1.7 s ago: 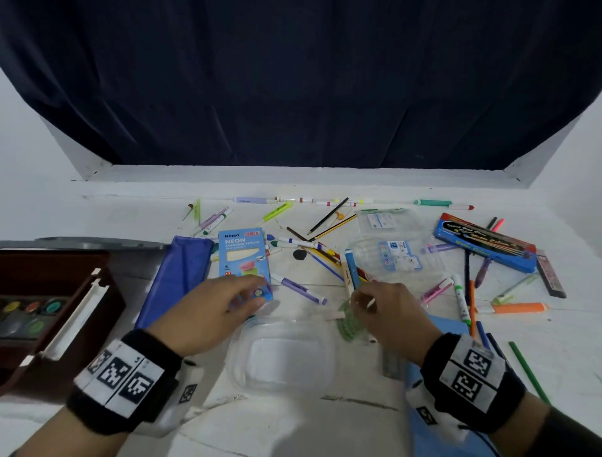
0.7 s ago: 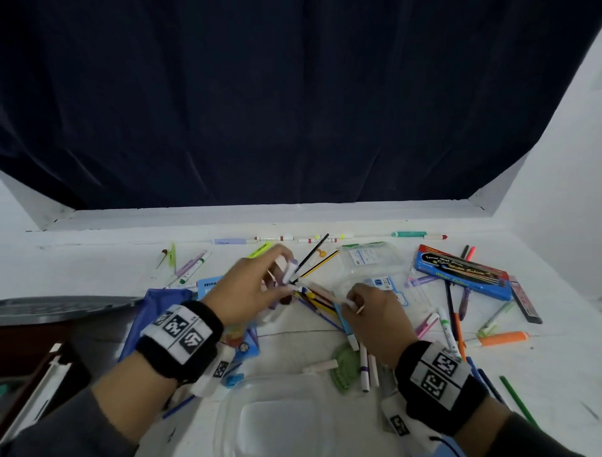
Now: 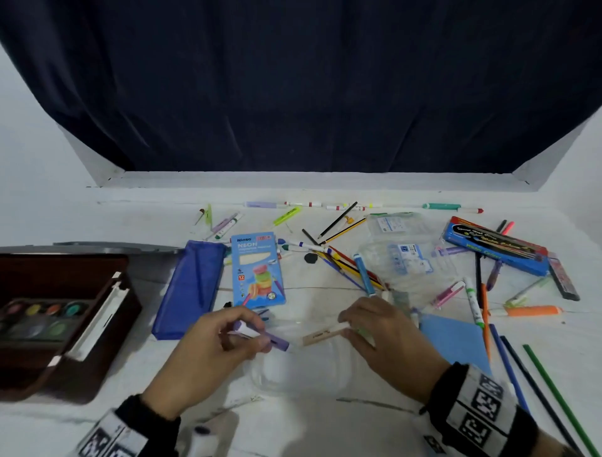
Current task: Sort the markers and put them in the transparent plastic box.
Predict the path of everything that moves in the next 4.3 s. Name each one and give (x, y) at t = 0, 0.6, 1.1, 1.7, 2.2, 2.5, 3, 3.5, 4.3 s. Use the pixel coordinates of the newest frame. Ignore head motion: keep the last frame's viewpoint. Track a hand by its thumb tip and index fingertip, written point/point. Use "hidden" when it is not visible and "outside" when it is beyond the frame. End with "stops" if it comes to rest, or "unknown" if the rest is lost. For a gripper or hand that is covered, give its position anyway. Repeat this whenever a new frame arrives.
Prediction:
purple marker with white ends: (263, 336) (288, 345) (298, 352) stops
beige marker: (325, 334) (314, 335) (306, 342) (300, 345) stops
light blue neon colored pencil box: (258, 269) (258, 269) (258, 269) (258, 269) (259, 269) (278, 260) (326, 286) stops
blue marker with white ends: (364, 275) (364, 275) (364, 275) (364, 275) (360, 271) (356, 276) (362, 248) (359, 257) (352, 285)
left hand: (266, 341)/(262, 335) (281, 343)/(281, 336) (294, 351)/(292, 338) (294, 328)/(287, 317) (257, 289)/(249, 268) (261, 288)/(264, 258) (291, 283)/(308, 274) (247, 264)/(252, 263) (233, 272)/(239, 264)
right hand: (342, 331)/(337, 326) (328, 334)/(321, 326) (321, 343)/(313, 334) (318, 321)/(317, 319) (360, 292)/(365, 285) (366, 292)/(367, 284) (366, 272)/(365, 267) (351, 290)/(351, 273) (340, 303)/(350, 280)

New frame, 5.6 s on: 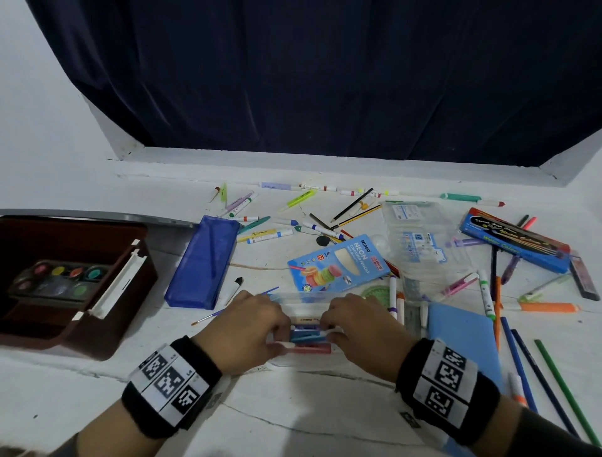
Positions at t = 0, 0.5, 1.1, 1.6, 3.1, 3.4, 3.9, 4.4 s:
pale yellow marker: (258, 235) (258, 235) (258, 235) (267, 234) (248, 277) (226, 289) (212, 309) (262, 318)
neon yellow-green highlighter: (301, 198) (301, 198) (301, 198) (295, 195) (358, 274) (359, 249) (298, 310) (300, 317)
left hand: (291, 344)/(289, 333) (292, 347)/(293, 333) (258, 232)/(260, 231) (252, 230)/(259, 230) (244, 282)/(254, 274) (222, 275)/(227, 289) (206, 293)/(228, 317) (268, 326)/(271, 315)
right hand: (323, 328)/(317, 322) (321, 335)/(315, 329) (324, 244)/(315, 241) (307, 199)/(297, 192) (345, 274)/(356, 269) (345, 249)/(346, 255) (323, 308)/(303, 302) (325, 313)/(309, 316)

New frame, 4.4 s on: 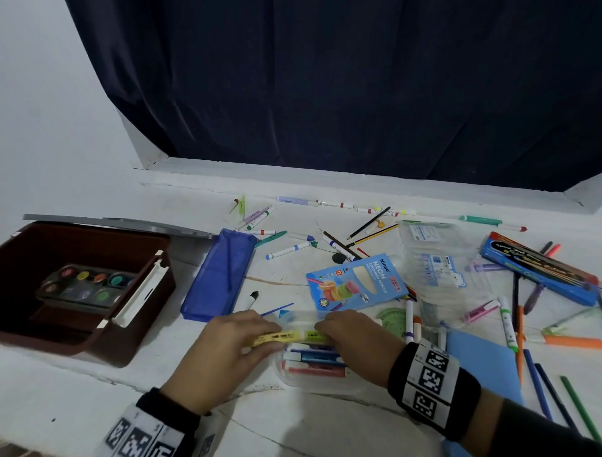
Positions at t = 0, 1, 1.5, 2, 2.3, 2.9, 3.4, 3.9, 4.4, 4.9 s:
pale yellow marker: (279, 337) (340, 349) (343, 350) (351, 351) hidden hidden hidden (336, 344) stops
neon yellow-green highlighter: (315, 336) (339, 336) stops
magenta pink marker: (481, 311) (481, 311) (481, 311) (481, 311) (481, 311) (495, 307) (489, 308) (510, 230) (337, 265) (271, 314)
orange highlighter: (570, 341) (570, 341) (570, 341) (570, 341) (570, 341) (559, 341) (549, 339) (523, 288) (420, 323) (340, 345)
left hand: (285, 346)/(288, 334) (344, 348)/(342, 333) (342, 354)/(339, 343) (352, 354)/(340, 341) (406, 330)/(389, 326) (506, 313)/(489, 302) (488, 312)/(479, 299) (517, 242)/(517, 232) (341, 285)/(353, 261) (263, 328)/(277, 318)
right hand: (340, 334)/(324, 336) (359, 340)/(348, 325) (352, 348)/(346, 328) (395, 339)/(385, 327) (502, 347)/(493, 334) (585, 343)/(566, 324) (585, 337)/(561, 326) (561, 301)/(544, 291) (424, 323)/(429, 303) (360, 344)/(340, 336)

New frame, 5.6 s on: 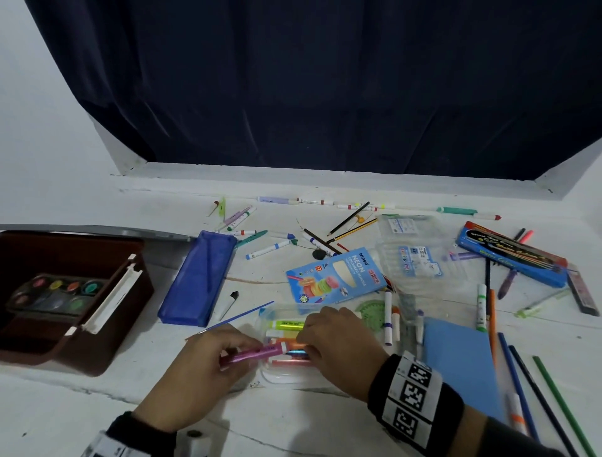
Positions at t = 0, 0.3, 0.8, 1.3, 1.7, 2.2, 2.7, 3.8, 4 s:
magenta pink marker: (254, 354) (274, 354) (311, 356) (319, 354) (313, 357) stops
orange highlighter: (292, 344) (295, 345) (321, 347) (316, 345) (312, 347) (308, 345) (302, 345) stops
pale lilac marker: (233, 218) (233, 218) (233, 218) (233, 218) (233, 218) (233, 218) (233, 218) (241, 209) (243, 207)
left hand: (253, 365)/(269, 354) (273, 362)/(286, 348) (316, 357)/(321, 345) (323, 355)/(310, 342) (319, 361)/(313, 347) (311, 350)/(313, 316) (312, 350)/(315, 324) (274, 209)/(277, 203) (245, 204)/(242, 197)
right hand: (308, 347)/(303, 347) (309, 334)/(305, 328) (335, 341)/(330, 327) (334, 343)/(330, 326) (331, 350)/(330, 326) (330, 349)/(330, 326) (329, 345)/(329, 326) (356, 238)/(353, 233) (325, 210)/(321, 205)

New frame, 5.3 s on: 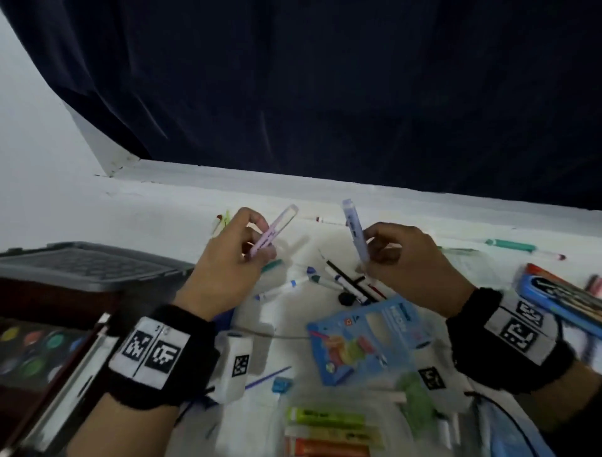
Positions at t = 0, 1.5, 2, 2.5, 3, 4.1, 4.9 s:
pale lilac marker: (273, 231) (318, 439) (334, 444) (338, 442) (330, 436) stops
pale periwinkle blue marker: (357, 232) (363, 418) (354, 411) (343, 419) (334, 417) stops
left hand: (273, 248)/(267, 235) (312, 438)/(311, 419) (336, 451)/(324, 418) (329, 435)/(318, 422) (340, 442)/(339, 419) outside/(512, 449) (573, 316)/(557, 311)
right hand: (361, 266)/(357, 249) (377, 423)/(372, 420) (362, 417)/(358, 406) (363, 415)/(350, 400) (384, 434)/(369, 418) outside (601, 322)/(587, 293)

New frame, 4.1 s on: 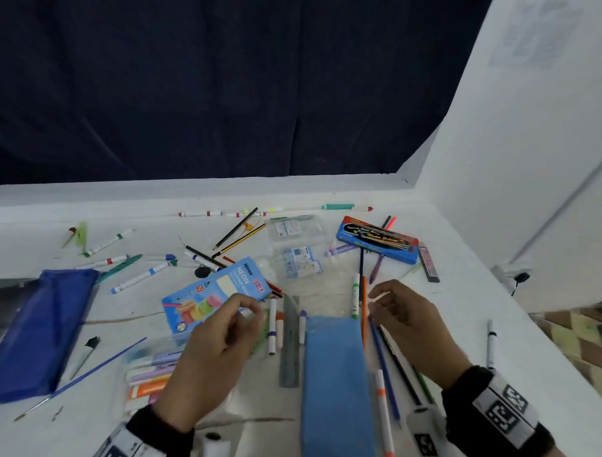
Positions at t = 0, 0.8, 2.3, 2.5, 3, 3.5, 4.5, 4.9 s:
violet marker with white cap: (340, 250) (348, 246) (338, 239) (332, 230) (318, 198) (228, 289) (102, 393) (143, 387)
teal green marker: (338, 206) (338, 206) (358, 196) (369, 203) (370, 204) (315, 257) (190, 362) (197, 358)
blue and orange pencil box: (377, 239) (375, 235) (382, 232) (376, 221) (373, 240) stops
left hand: (266, 319)/(265, 319) (346, 240)/(341, 240) (341, 235)/(331, 237) (336, 232)/(323, 230) (330, 210)/(327, 214) (217, 319)/(235, 310) (45, 394)/(81, 390) (101, 391)/(108, 379)
right hand: (372, 307)/(371, 303) (380, 244)/(375, 228) (367, 197)/(369, 197) (380, 208)/(381, 206) (373, 202)/(375, 204) (307, 259)/(309, 262) (196, 352)/(196, 348) (213, 357)/(205, 342)

